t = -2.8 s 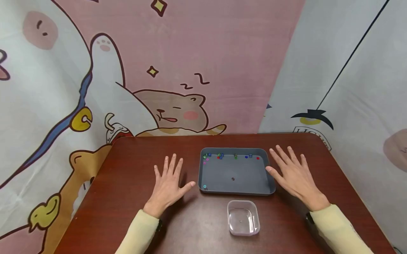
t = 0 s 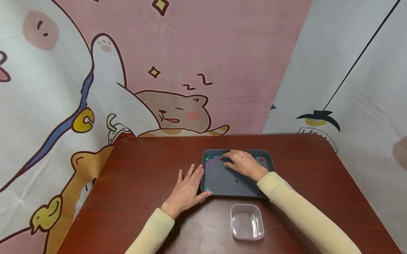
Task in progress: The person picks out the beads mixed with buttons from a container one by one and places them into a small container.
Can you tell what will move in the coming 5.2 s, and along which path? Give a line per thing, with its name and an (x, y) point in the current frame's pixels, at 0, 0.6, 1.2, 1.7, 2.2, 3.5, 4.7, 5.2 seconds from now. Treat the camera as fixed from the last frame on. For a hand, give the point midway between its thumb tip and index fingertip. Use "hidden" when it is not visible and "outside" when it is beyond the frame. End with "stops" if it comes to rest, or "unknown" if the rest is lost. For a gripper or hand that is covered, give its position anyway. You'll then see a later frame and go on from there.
blue glass bead: (225, 159) (225, 160) (225, 160) (227, 160) (231, 157) (245, 179) (252, 213) (248, 219)
right hand: (228, 160) (228, 161) (227, 162) (230, 161) (233, 158) (248, 180) (253, 213) (251, 214)

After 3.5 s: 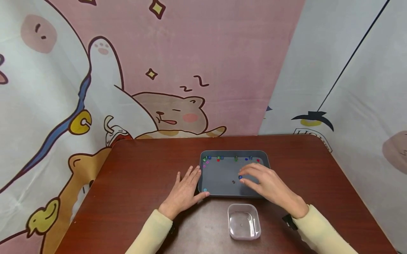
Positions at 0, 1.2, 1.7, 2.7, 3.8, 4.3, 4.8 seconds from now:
blue glass bead: (240, 177) (246, 209) (242, 214) stops
right hand: (244, 180) (249, 212) (248, 213) (256, 163) (251, 161) stops

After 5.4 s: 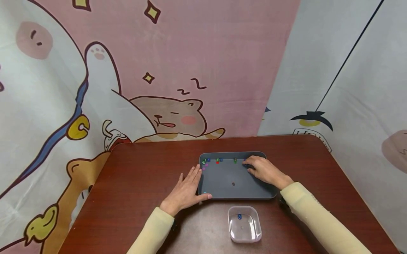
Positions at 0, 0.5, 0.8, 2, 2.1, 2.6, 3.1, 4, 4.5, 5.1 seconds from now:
blue glass bead: hidden hidden hidden (246, 168) (246, 168) (249, 172) (250, 177) (248, 193) (245, 210) (246, 219)
right hand: (250, 167) (249, 168) (250, 168) (250, 169) (250, 170) (254, 174) (255, 180) (252, 197) (249, 214) (250, 224)

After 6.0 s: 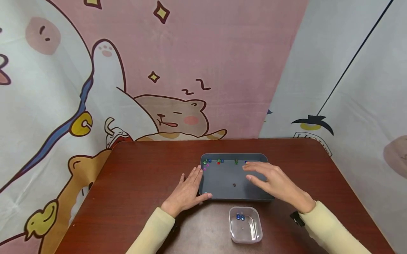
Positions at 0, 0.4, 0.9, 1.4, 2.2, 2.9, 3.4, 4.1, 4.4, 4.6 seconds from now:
right hand: (250, 175) (246, 165) (241, 162) (238, 159) (240, 161) (236, 164) (234, 165) stops

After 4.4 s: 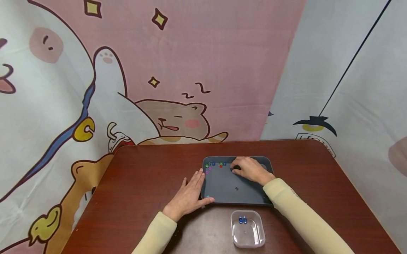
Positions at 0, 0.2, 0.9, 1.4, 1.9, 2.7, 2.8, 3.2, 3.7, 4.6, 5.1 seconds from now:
greenish clear glass bead: (233, 168) (232, 168) (233, 162) (235, 161) (237, 168) (242, 183) (243, 185) (246, 194) (250, 208) (250, 224) (243, 226)
right hand: (235, 171) (235, 170) (236, 165) (239, 164) (241, 170) (247, 185) (248, 188) (251, 198) (253, 212) (254, 229) (254, 208)

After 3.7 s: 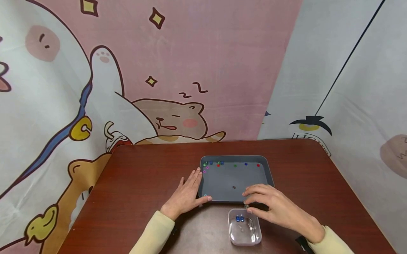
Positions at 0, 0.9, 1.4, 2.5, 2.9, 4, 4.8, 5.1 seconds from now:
greenish clear glass bead: (246, 206) (247, 222) (240, 224) stops
right hand: (250, 210) (251, 227) (250, 206) (230, 165) (227, 164) (225, 164) stops

